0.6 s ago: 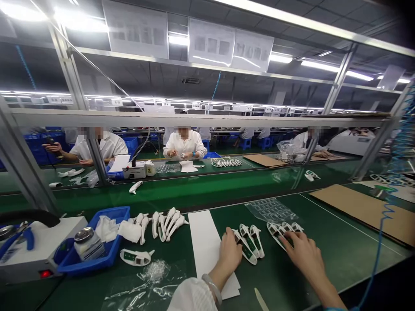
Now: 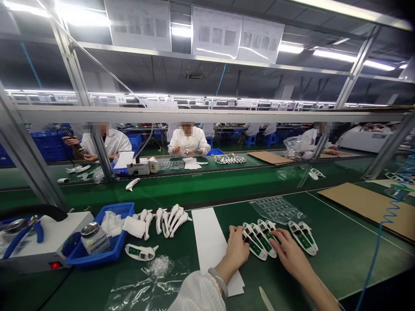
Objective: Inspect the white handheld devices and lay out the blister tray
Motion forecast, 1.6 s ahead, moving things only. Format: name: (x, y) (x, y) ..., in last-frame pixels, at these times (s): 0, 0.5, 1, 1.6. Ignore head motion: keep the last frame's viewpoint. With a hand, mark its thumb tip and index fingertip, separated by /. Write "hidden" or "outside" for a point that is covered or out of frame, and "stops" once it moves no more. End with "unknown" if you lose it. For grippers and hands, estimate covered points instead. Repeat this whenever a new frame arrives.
pair of white device shells with circuit boards: (262, 239) (262, 238) (260, 238) (267, 248)
second pair of white device shells with circuit boards: (272, 233) (272, 233) (271, 233) (284, 245)
left hand: (245, 246)/(246, 233) (248, 250)/(249, 234) (249, 251)/(249, 233) (239, 234)/(236, 223)
right hand: (270, 240)/(268, 235) (263, 247)/(266, 239) (262, 251)/(262, 243) (269, 266)/(276, 270)

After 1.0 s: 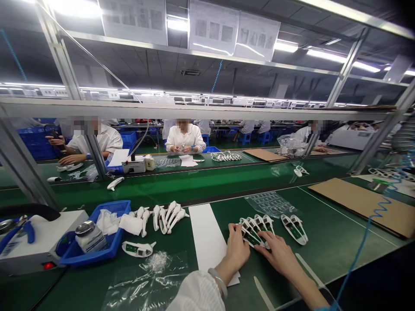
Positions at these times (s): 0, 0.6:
pair of white device shells with circuit boards: (255, 232) (262, 241)
second pair of white device shells with circuit boards: (266, 226) (277, 237)
left hand: (245, 244)/(244, 227) (235, 228)/(233, 218)
right hand: (257, 243)/(257, 237) (263, 257)/(270, 261)

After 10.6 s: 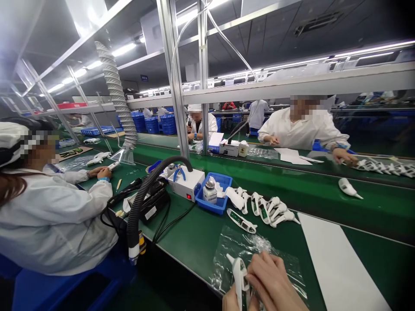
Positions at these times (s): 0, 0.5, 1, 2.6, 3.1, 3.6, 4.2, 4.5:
white thermometer body with probe tip: hidden (216, 269) (175, 274) hidden hidden (147, 306) (132, 294) (115, 308)
white front cover with buttons: hidden (235, 274) (191, 270) (225, 293) (229, 293) (171, 287) (145, 284) (128, 294)
right hand: (247, 282)/(251, 290) (264, 239)/(273, 249) (303, 297)/(303, 292) (228, 275)/(233, 288) (228, 280)/(240, 289) (154, 281)/(157, 286) (145, 267)/(144, 296) (129, 277)/(128, 309)

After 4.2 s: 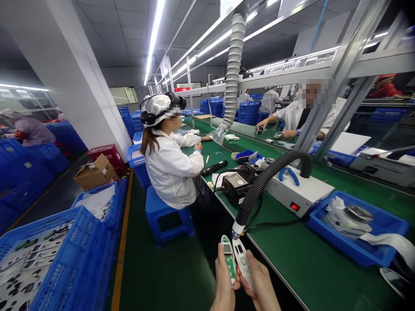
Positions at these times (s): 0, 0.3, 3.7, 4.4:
white thermometer body with probe tip: (228, 259) (215, 258) hidden hidden
white front cover with buttons: (242, 262) (228, 258) hidden hidden
left hand: (221, 240)/(236, 261) (208, 242)/(224, 263) unknown
right hand: (244, 247)/(238, 269) (231, 245)/(226, 269) unknown

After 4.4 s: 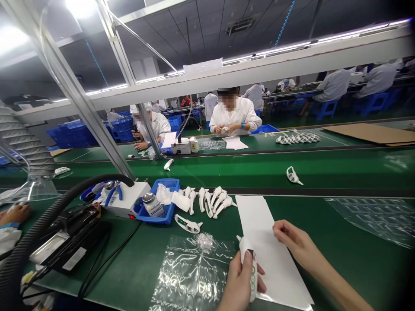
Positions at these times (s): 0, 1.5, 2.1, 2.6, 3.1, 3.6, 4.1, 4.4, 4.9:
white thermometer body with probe tip: (247, 266) outside (208, 309) (221, 251) (231, 166) stops
white front cover with buttons: (252, 270) outside outside (222, 253) (231, 166) stops
white device shell with display: (294, 176) (294, 176) (294, 176) (294, 176) (294, 176) (231, 176) (227, 216) (215, 229) (228, 228)
bunch of white device shells: (220, 201) (220, 201) (220, 201) (220, 201) (220, 201) (220, 201) (225, 209) (226, 210) (227, 222)
left hand: (244, 247)/(256, 261) (220, 258)/(249, 293) (222, 268)/(239, 274) unknown
right hand: (273, 230)/(275, 238) (234, 266)/(241, 280) (234, 266)/(235, 265) (249, 232)/(243, 233) (251, 174)/(245, 169) (251, 180)/(247, 179) (250, 218)/(246, 217) (234, 220)/(238, 224) (250, 225)/(241, 219)

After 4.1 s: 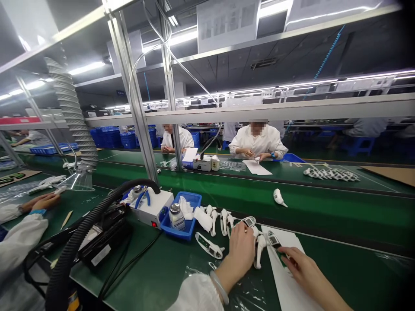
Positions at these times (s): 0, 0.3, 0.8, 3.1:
white device shell with display: (275, 244) (276, 260) (281, 267) hidden
bunch of white device shells: (253, 238) (252, 239) (256, 254) hidden
left hand: (253, 241)/(252, 236) (246, 238)/(244, 222) (253, 258)/(249, 252) unknown
right hand: (282, 256)/(276, 254) (265, 253)/(267, 260) (282, 264)/(269, 254) unknown

